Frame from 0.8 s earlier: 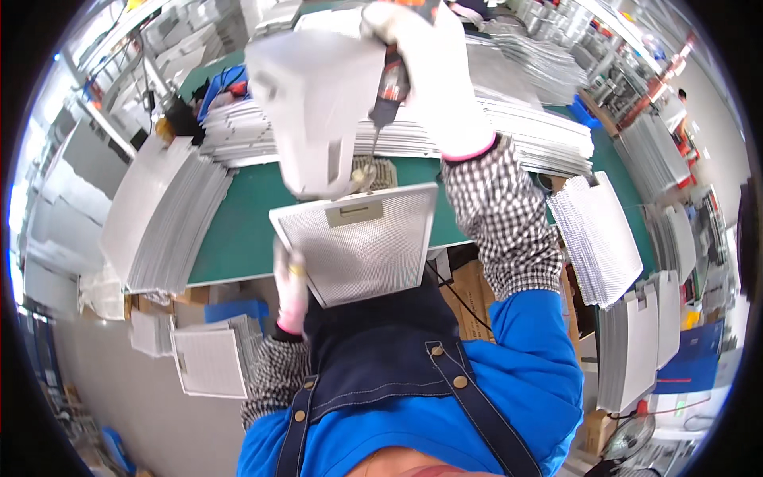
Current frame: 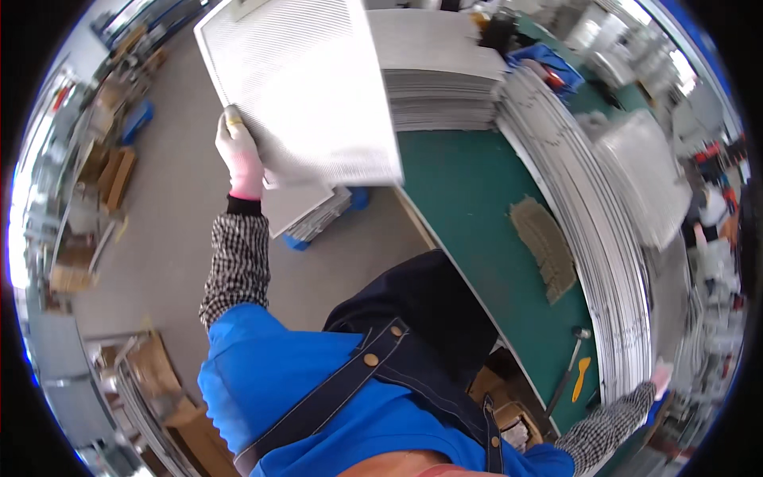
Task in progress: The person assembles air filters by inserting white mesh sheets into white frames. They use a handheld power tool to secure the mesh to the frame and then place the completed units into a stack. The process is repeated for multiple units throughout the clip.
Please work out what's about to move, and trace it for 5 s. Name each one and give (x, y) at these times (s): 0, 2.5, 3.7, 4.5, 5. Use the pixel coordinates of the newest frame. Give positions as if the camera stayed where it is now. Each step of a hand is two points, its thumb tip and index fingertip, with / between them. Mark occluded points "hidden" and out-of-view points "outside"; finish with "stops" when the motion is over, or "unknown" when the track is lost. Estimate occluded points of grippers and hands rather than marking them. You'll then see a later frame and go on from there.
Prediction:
framed mesh filter with latch: (304, 89) (276, 187) stops
right hand: (660, 359)/(665, 365) (651, 331)/(656, 343) (524, 342)/(525, 327) (648, 209)/(656, 211) (674, 219)/(681, 212)

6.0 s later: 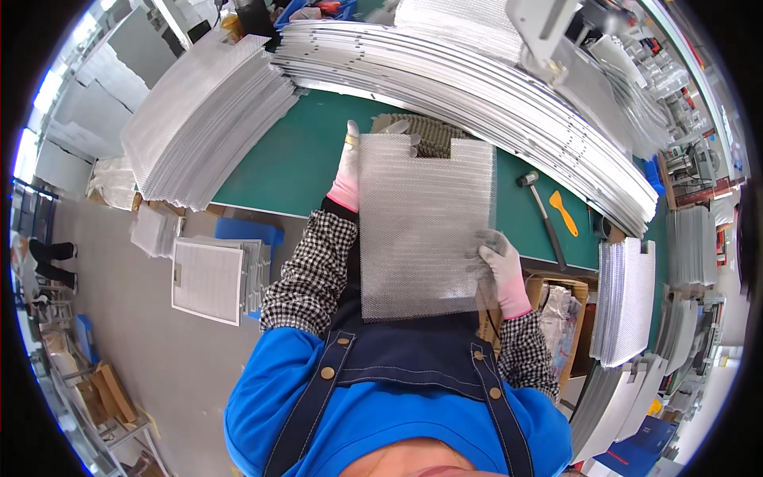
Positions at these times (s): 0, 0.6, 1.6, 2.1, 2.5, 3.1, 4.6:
left hand: (346, 118)/(405, 125) (346, 119)/(387, 120) (347, 117)/(401, 121) (347, 119)/(400, 122) (349, 119)/(398, 124) (346, 118)/(403, 121) (347, 117)/(393, 119)
right hand: (481, 248)/(480, 230) (629, 135)/(643, 141) (562, 217)/(570, 202) (593, 197)/(589, 183) (540, 235)/(533, 226) (483, 240)/(477, 230) (612, 289)/(638, 271)

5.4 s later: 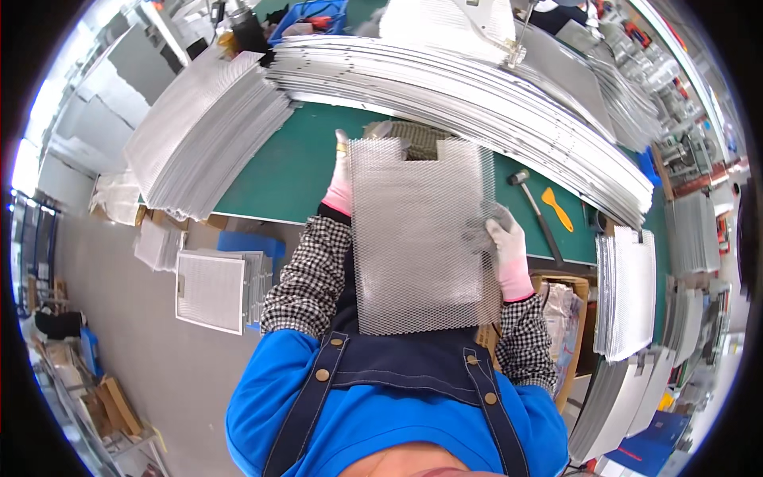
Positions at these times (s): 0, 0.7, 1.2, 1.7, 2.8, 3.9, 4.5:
layered notched mesh sheets: (420, 235) (411, 198) (428, 223) (441, 275) (432, 255) stops
olive plastic latch: hidden hidden hidden hidden (447, 196) (435, 186) (448, 201)
left hand: (333, 131)/(388, 130) (299, 110)/(373, 94) (360, 179)/(405, 129) (342, 265)/(419, 212) (377, 190)/(407, 174) (420, 192)/(412, 171) (433, 214)/(436, 193)
right hand: (492, 220)/(489, 205) (474, 228)/(488, 194) (460, 273)/(462, 260) (482, 198)/(490, 179) (469, 194)/(456, 183) (462, 189)/(449, 168) (467, 208)/(466, 195)

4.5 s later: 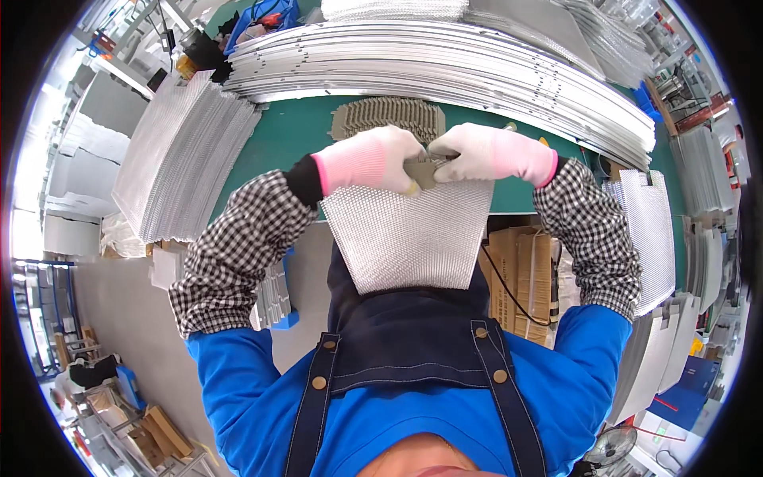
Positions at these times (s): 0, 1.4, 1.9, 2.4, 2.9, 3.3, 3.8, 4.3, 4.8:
layered notched mesh sheets: (411, 233) (408, 214) (414, 237) (408, 245) (405, 263) (401, 243) (402, 231) (398, 235) (377, 223)
olive plastic latch: (423, 172) (412, 146) (436, 173) (433, 182) (429, 202) (419, 191) (407, 191) (402, 187) (349, 192)
long white frame strip: hidden hidden (263, 53) (260, 189) (254, 208) (293, 208) (353, 184) (362, 178) (351, 169)
left hand: (409, 188)/(410, 166) (358, 141)/(362, 136) (363, 156)/(371, 146) (372, 173)/(368, 158) (382, 194)/(379, 160) (349, 210)/(354, 176) (337, 201)/(328, 179) (303, 217)/(299, 194) (302, 198)/(294, 195)
right hand: (444, 176)/(444, 162) (554, 91)/(553, 79) (543, 101)/(537, 85) (420, 153)/(420, 140) (446, 167)/(442, 154) (490, 167)/(487, 159) (490, 168)/(491, 158) (481, 179)/(486, 162) (431, 171)/(435, 163)

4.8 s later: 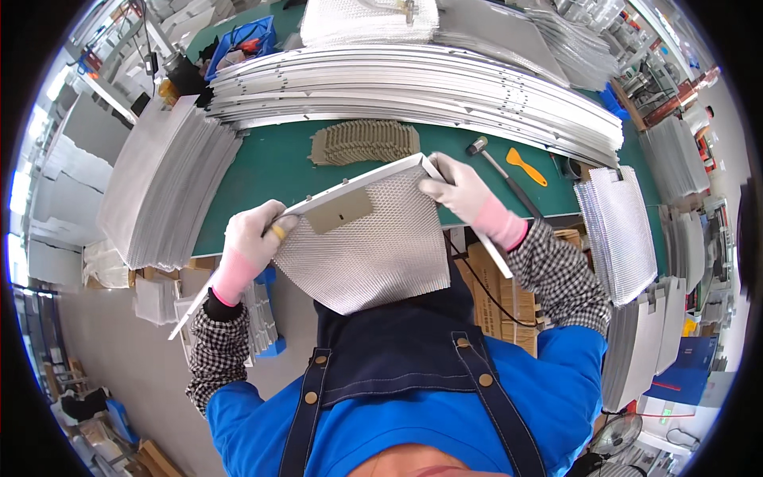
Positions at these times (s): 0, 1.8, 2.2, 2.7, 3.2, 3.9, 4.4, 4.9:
layered notched mesh sheets: (367, 241) (363, 192) (368, 141) (347, 197) (400, 243) (398, 249) (393, 249) (388, 256)
olive plastic latch: (339, 212) (363, 98) (381, 39) (414, 131) (499, 235) (487, 238) (470, 216) (453, 194)
long white frame strip: (340, 190) (277, 143) (295, 101) (318, 110) (389, 171) (351, 186) (328, 191) (328, 196)
left hand: (292, 220)/(284, 217) (292, 200)/(299, 194) (293, 179)/(296, 170) (267, 190)/(271, 178) (382, 188)/(385, 174) (343, 196)/(333, 198) (322, 207)/(320, 195) (312, 212)/(320, 198)
right hand: (418, 188)/(420, 180) (449, 204)/(441, 190) (464, 148)/(462, 134) (413, 261)/(412, 263) (428, 171)/(426, 161) (367, 190)/(381, 179) (344, 191)/(355, 186) (345, 204)/(360, 194)

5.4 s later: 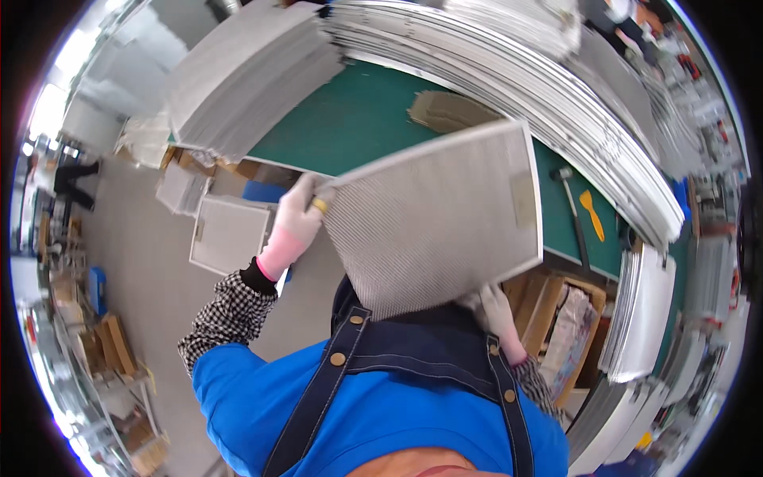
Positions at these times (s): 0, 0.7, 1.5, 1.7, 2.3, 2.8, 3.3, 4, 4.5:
layered notched mesh sheets: (432, 223) (458, 232) (410, 246) (416, 252) (433, 248) (438, 256) (420, 261) (383, 244) (301, 143)
olive plastic latch: (522, 199) (375, 188) (315, 248) (318, 252) hidden hidden hidden hidden (321, 231)
long white frame strip: (429, 144) (374, 158) (437, 183) (446, 192) (384, 159) (385, 160) (368, 173) (305, 311) (273, 55)
left hand: (332, 191)/(329, 186) (403, 271)/(410, 251) (419, 192)/(427, 182) (448, 203)/(450, 190) (483, 205)/(491, 189) (514, 229)/(516, 215) (502, 231)/(522, 202) (402, 182)/(394, 151) (214, 113)/(217, 103)
right hand: (477, 287)/(473, 279) (489, 182)/(489, 179) (459, 195)/(457, 186) (460, 203)/(462, 202) (523, 223)/(523, 220) (527, 234)/(528, 240) (511, 256)/(525, 244) (456, 233)/(442, 200) (339, 198)/(305, 165)

